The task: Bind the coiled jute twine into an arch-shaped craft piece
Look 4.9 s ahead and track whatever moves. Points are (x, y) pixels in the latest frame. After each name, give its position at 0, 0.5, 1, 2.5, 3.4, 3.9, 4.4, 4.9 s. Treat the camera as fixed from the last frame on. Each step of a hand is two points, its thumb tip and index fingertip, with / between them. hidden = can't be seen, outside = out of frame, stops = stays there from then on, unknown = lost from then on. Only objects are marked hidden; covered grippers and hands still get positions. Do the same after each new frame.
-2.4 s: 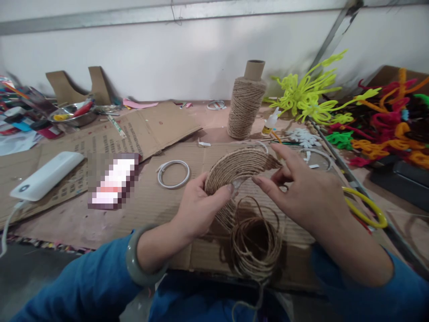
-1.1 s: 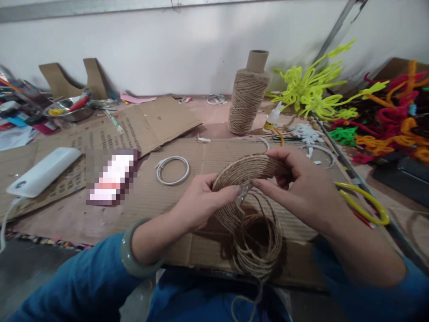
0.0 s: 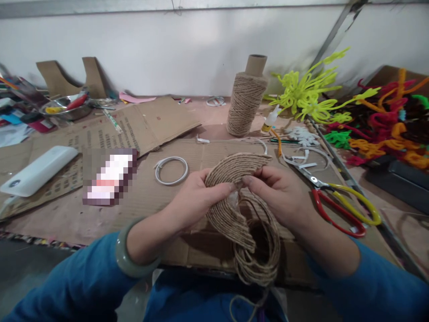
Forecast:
arch-shaped jute twine piece: (225, 174) (216, 165) (214, 164) (208, 154) (212, 157) stops
left hand: (242, 188)/(237, 182) (239, 180)/(238, 175) (232, 176)/(234, 177) (228, 171)/(231, 162) (232, 175)/(236, 167) (233, 174)/(237, 167) (233, 176)/(237, 173) (233, 174)/(237, 172)
right hand: (241, 178)/(241, 185) (260, 166)/(254, 166) (247, 186)/(245, 192) (243, 188)/(237, 190) (247, 181)/(244, 184) (250, 179)/(243, 179) (248, 183)/(250, 188) (244, 185)/(245, 188)

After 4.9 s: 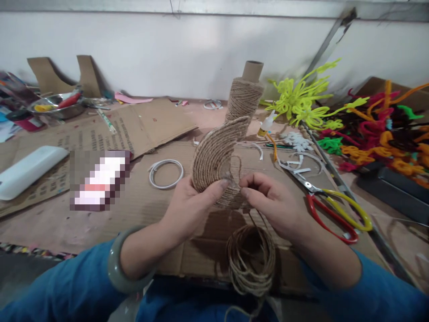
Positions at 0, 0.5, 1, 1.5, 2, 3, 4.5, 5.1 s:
arch-shaped jute twine piece: (209, 161) (208, 161) (203, 159) (205, 159) (203, 160) (217, 169) (221, 198) (225, 202)
left hand: (229, 180)/(233, 177) (233, 183)/(236, 178) (230, 179)/(232, 164) (229, 178)/(232, 165) (227, 178)/(230, 164) (236, 190)/(239, 184) (241, 194)/(239, 188) (245, 197)/(243, 196)
right hand: (240, 191)/(240, 193) (241, 186)/(235, 190) (242, 196)/(231, 191) (249, 192)/(235, 183) (243, 194)/(227, 186) (239, 184)/(242, 201) (237, 185)/(235, 191) (239, 184)/(245, 194)

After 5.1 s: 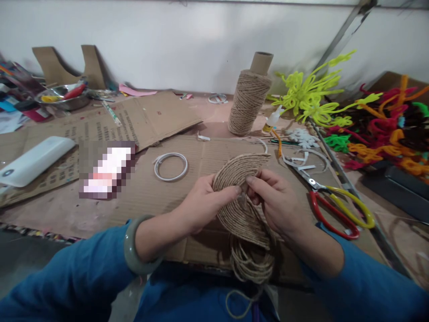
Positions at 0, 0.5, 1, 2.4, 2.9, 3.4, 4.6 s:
arch-shaped jute twine piece: (229, 195) (229, 186) (224, 192) (225, 200) stops
left hand: (250, 190)/(248, 189) (248, 191)/(244, 181) (240, 190)/(237, 180) (244, 192)/(239, 182) (241, 189)/(238, 185) (243, 191)/(240, 181) (242, 177)/(235, 182)
right hand: (243, 178)/(249, 188) (248, 174)/(251, 181) (242, 183)/(236, 181) (237, 182)/(244, 194) (237, 175)/(244, 192) (236, 175)/(244, 191) (242, 179)/(244, 175)

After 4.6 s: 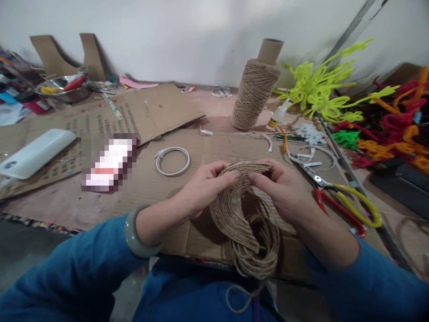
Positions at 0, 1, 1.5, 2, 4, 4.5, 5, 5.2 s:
arch-shaped jute twine piece: (229, 194) (229, 163) (228, 159) (243, 142) (241, 138) (237, 143) stops
left hand: (247, 173)/(239, 177) (239, 173)/(237, 171) (235, 167)/(237, 166) (236, 166)/(232, 168) (223, 144)/(221, 154) (223, 160)/(218, 145) (222, 161)/(219, 146) (227, 160)/(221, 147)
right hand: (246, 175)/(248, 171) (272, 152)/(258, 149) (263, 158)/(262, 143) (277, 147)/(277, 146) (263, 154)/(261, 153) stops

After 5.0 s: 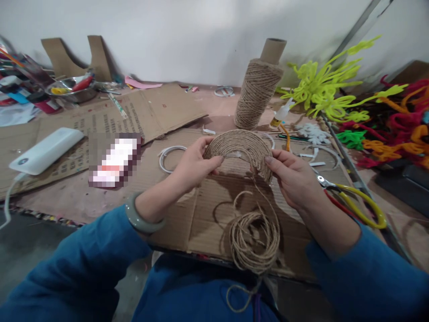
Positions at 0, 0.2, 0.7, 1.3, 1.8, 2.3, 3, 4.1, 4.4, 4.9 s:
left hand: (224, 159)/(222, 145) (229, 159)/(223, 146) (232, 168)/(226, 159) (229, 169)/(227, 157) (236, 167)/(228, 164) (233, 168)/(229, 162) (227, 159)/(226, 158) (242, 169)/(244, 172) (241, 170)/(241, 173) (243, 176)/(238, 178)
right hand: (262, 158)/(258, 154) (264, 156)/(260, 153) (264, 157)/(259, 151) (263, 156)/(259, 151) (269, 152)/(264, 146) (267, 154)/(262, 147) (271, 149)/(265, 149) (256, 162)/(254, 162) (252, 167)/(252, 164) (249, 175)/(247, 167)

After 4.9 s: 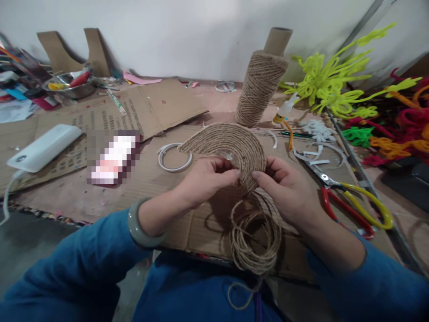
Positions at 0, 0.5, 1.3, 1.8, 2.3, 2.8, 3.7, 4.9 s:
left hand: (244, 175)/(239, 177) (247, 165)/(240, 182) (248, 175)/(237, 183) (249, 175)/(237, 184) (248, 172)/(236, 181) (244, 170)/(235, 179) (242, 163)/(235, 175) (247, 169)/(238, 181)
right hand: (250, 173)/(248, 165) (253, 169)/(252, 163) (249, 172)/(249, 167) (246, 174)/(246, 168) (246, 172)/(248, 165) (246, 168)/(247, 163) (243, 174)/(244, 168) (240, 176)/(243, 169)

